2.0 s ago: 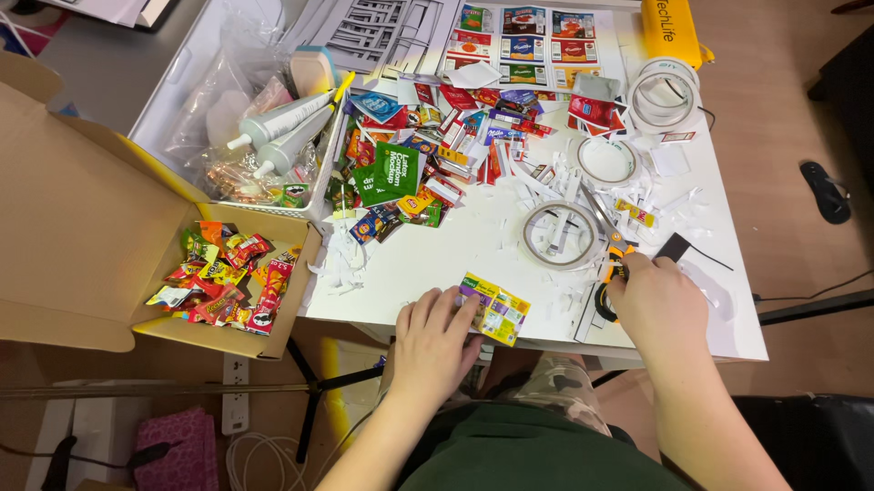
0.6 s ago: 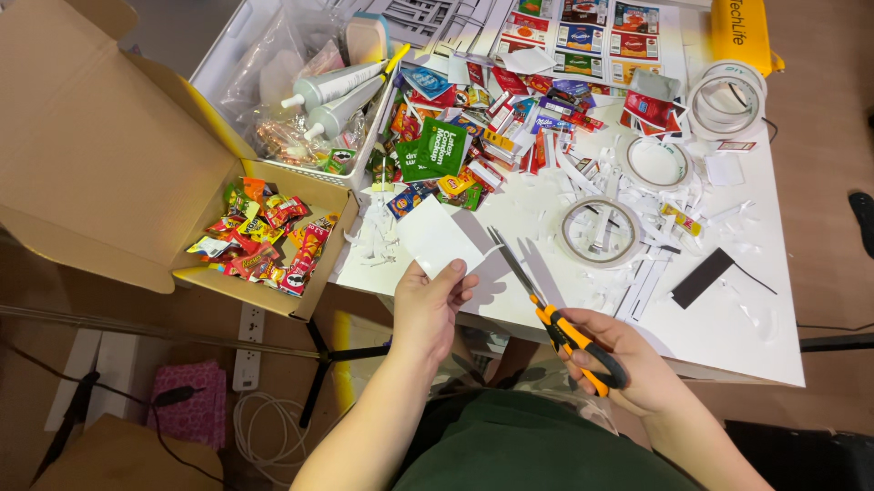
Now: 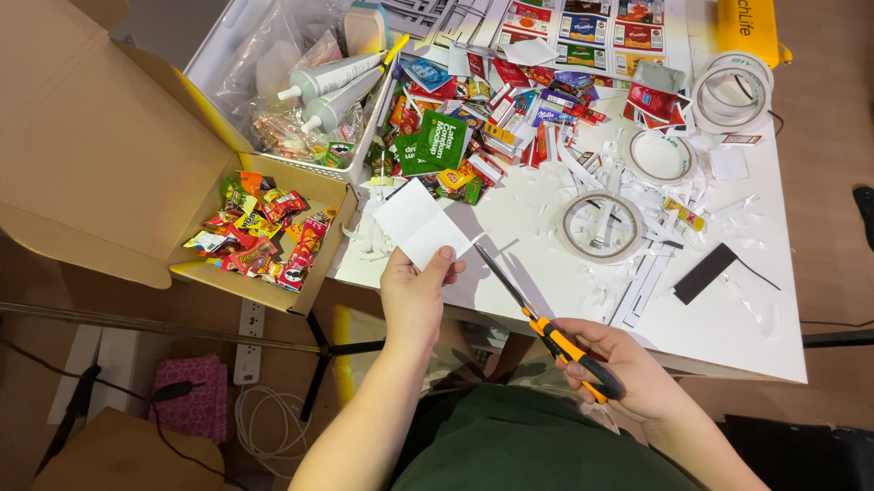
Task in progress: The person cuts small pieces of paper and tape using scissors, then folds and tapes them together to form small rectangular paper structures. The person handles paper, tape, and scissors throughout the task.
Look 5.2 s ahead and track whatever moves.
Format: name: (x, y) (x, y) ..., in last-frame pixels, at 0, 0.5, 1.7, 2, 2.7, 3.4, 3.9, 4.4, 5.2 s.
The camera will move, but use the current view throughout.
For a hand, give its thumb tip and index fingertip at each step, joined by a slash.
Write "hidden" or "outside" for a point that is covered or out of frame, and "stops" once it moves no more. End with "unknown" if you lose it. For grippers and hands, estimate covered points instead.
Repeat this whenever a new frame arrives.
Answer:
orange and black scissors: (537, 322) (535, 322) (636, 262) (666, 248) stops
yellow printed paper wrapper with white back: (422, 226) (430, 230) (465, 238) (489, 250) (533, 313) (538, 317) (540, 312) (542, 317) (515, 287)
left hand: (445, 249)/(437, 241) (453, 254)/(447, 244) (463, 263)/(473, 251) (482, 275)/(493, 276) (505, 331)/(511, 307) (518, 325)/(514, 307) (520, 325)/(514, 309) (521, 327)/(513, 310) (487, 306)/(494, 311)
right hand: (566, 370)/(552, 328) (561, 371)/(547, 327) (651, 319)/(648, 275) (679, 295)/(684, 266) (532, 288)/(534, 285) (503, 292)/(513, 291) (532, 275)/(544, 274) (511, 284)/(515, 283) (555, 250)/(543, 262)

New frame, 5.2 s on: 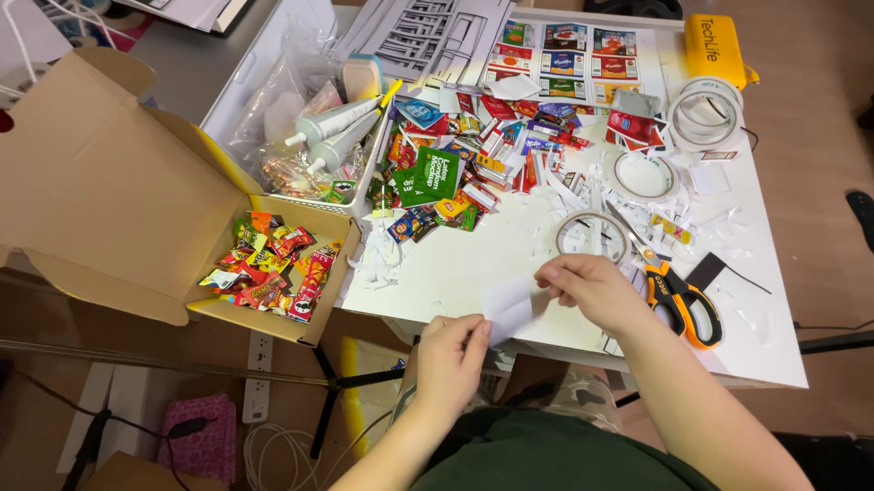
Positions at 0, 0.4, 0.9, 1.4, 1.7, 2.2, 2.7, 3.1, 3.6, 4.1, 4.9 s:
yellow printed paper wrapper with white back: (509, 307) (499, 306) (505, 314) (520, 319) (499, 309) (497, 295) stops
black paper strip with white taped back: (702, 274) (702, 274) (702, 274) (702, 274) (702, 274) (702, 274) (694, 254) (694, 250) (713, 241) (687, 251) (578, 313)
small yellow Tomi packet: (671, 229) (671, 229) (671, 229) (671, 229) (671, 229) (671, 229) (671, 229) (671, 229) (685, 214) (681, 225) (678, 227)
left hand: (485, 327)/(492, 332) (479, 317)/(480, 309) (482, 318)/(473, 315) (498, 335)/(504, 324) (483, 314)/(472, 325) (480, 305)/(459, 271) (507, 318)/(505, 298) (512, 318)/(510, 299) (506, 319)/(503, 299) (538, 317)/(538, 299) (553, 344)/(555, 326)
right hand: (547, 271)/(537, 282) (524, 318)/(521, 315) (520, 321)/(520, 299) (532, 310)/(523, 300) (530, 303)/(527, 287) (622, 281)/(618, 273) (686, 262)/(702, 282) (693, 270)/(712, 248) (717, 243)/(744, 198) (717, 228)/(720, 209) (703, 237)/(689, 229)

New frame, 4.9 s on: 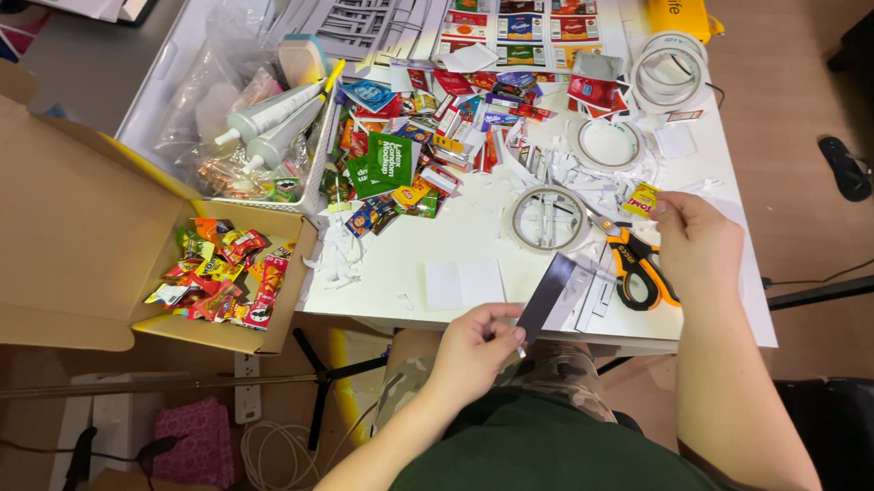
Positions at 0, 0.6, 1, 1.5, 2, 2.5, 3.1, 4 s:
orange and black scissors: (616, 236) (616, 236) (616, 236) (617, 239) (610, 247) (544, 284) (528, 285) (533, 288)
black paper strip with white taped back: (544, 299) (525, 305) (529, 300) (504, 276) (489, 259) (473, 228) (502, 241) (509, 247)
left hand: (521, 332)/(524, 313) (505, 341)/(504, 324) (512, 341)/(510, 322) (496, 319)/(491, 309) (486, 305)/(480, 296) (478, 272)/(471, 266) (504, 285)/(496, 278) (513, 292)/(505, 286)
right hand: (667, 209)/(654, 201) (557, 278)/(554, 267) (563, 259)/(560, 260) (649, 287)/(652, 251) (609, 293)/(621, 244) (551, 339)/(538, 295) (531, 331)/(524, 282) (528, 329)/(522, 285)

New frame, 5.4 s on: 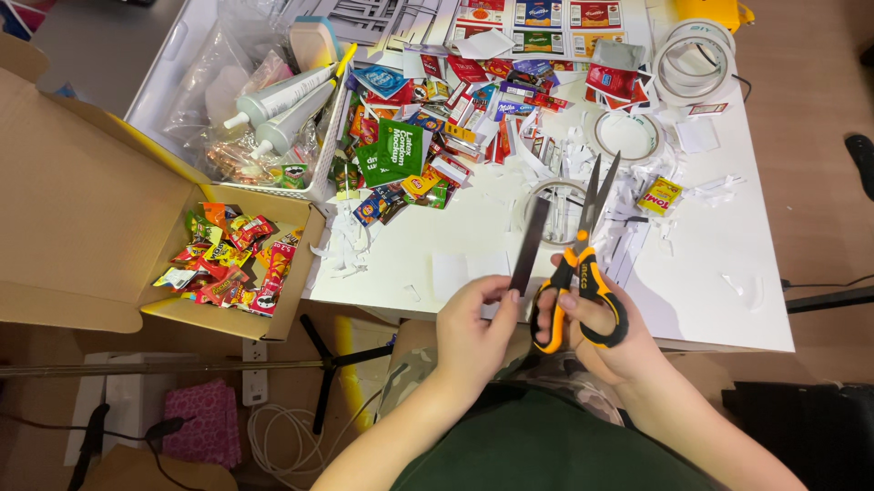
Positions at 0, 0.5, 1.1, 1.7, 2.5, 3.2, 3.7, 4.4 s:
orange and black scissors: (580, 247) (601, 230) (595, 233) (590, 239) (502, 306) (503, 309) (503, 312) (588, 235)
black paper strip with white taped back: (529, 247) (558, 261) (551, 269) (547, 274) (471, 230) (469, 225) (468, 226) (456, 226)
left hand: (515, 292)/(510, 282) (529, 310)/(532, 300) (409, 282)/(410, 271) (408, 281)/(407, 277) (476, 260)/(475, 269) (472, 257)/(472, 262) (473, 258)/(472, 266) (466, 265)/(464, 259)
right hand: (559, 298)/(552, 261) (532, 275)/(556, 251) (530, 280)/(560, 261) (526, 286)/(554, 265) (526, 381)/(490, 310) (514, 386)/(492, 312) (521, 391)/(491, 316) (578, 297)/(613, 237)

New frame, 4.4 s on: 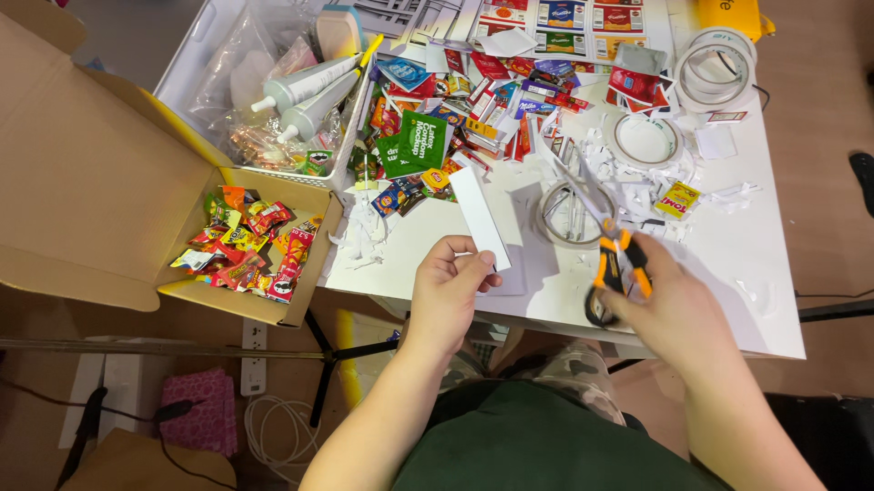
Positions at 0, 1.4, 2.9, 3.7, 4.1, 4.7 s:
orange and black scissors: (610, 235) (631, 219) stops
black paper strip with white taped back: (479, 220) (529, 249) (521, 262) (538, 306) (537, 300) (495, 314)
left hand: (488, 258)/(486, 252) (518, 283)/(520, 272) (493, 294)/(500, 280) (548, 312)/(548, 309) (538, 312)/(539, 281) (488, 291)/(504, 285)
right hand: (597, 296)/(634, 238) (568, 275)/(568, 250) (686, 230)/(714, 214) (541, 284)/(540, 275) (562, 264)/(558, 256) (708, 210)/(713, 206)

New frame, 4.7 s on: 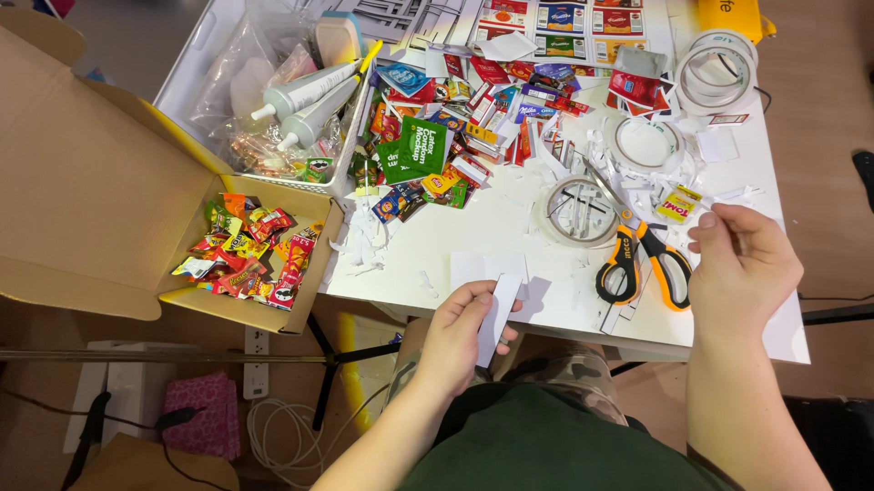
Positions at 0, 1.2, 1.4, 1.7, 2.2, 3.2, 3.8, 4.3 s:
black paper strip with white taped back: (496, 319) (517, 301) (515, 298) (511, 300) (512, 304) (507, 300) (491, 290) (487, 289)
left hand: (489, 297)/(504, 290) (517, 311)/(513, 278) (515, 313)/(513, 284) (510, 314)/(512, 289) (509, 318)/(512, 299) (502, 305)/(506, 302) (479, 295)/(465, 274) (484, 299)/(472, 276)
right hand: (709, 214)/(714, 210) (527, 282)/(523, 277) (521, 283)/(519, 279) (521, 287)/(519, 283) (517, 298)/(516, 293) (508, 294)/(515, 306) (529, 295)/(531, 303) (502, 300)/(501, 298)

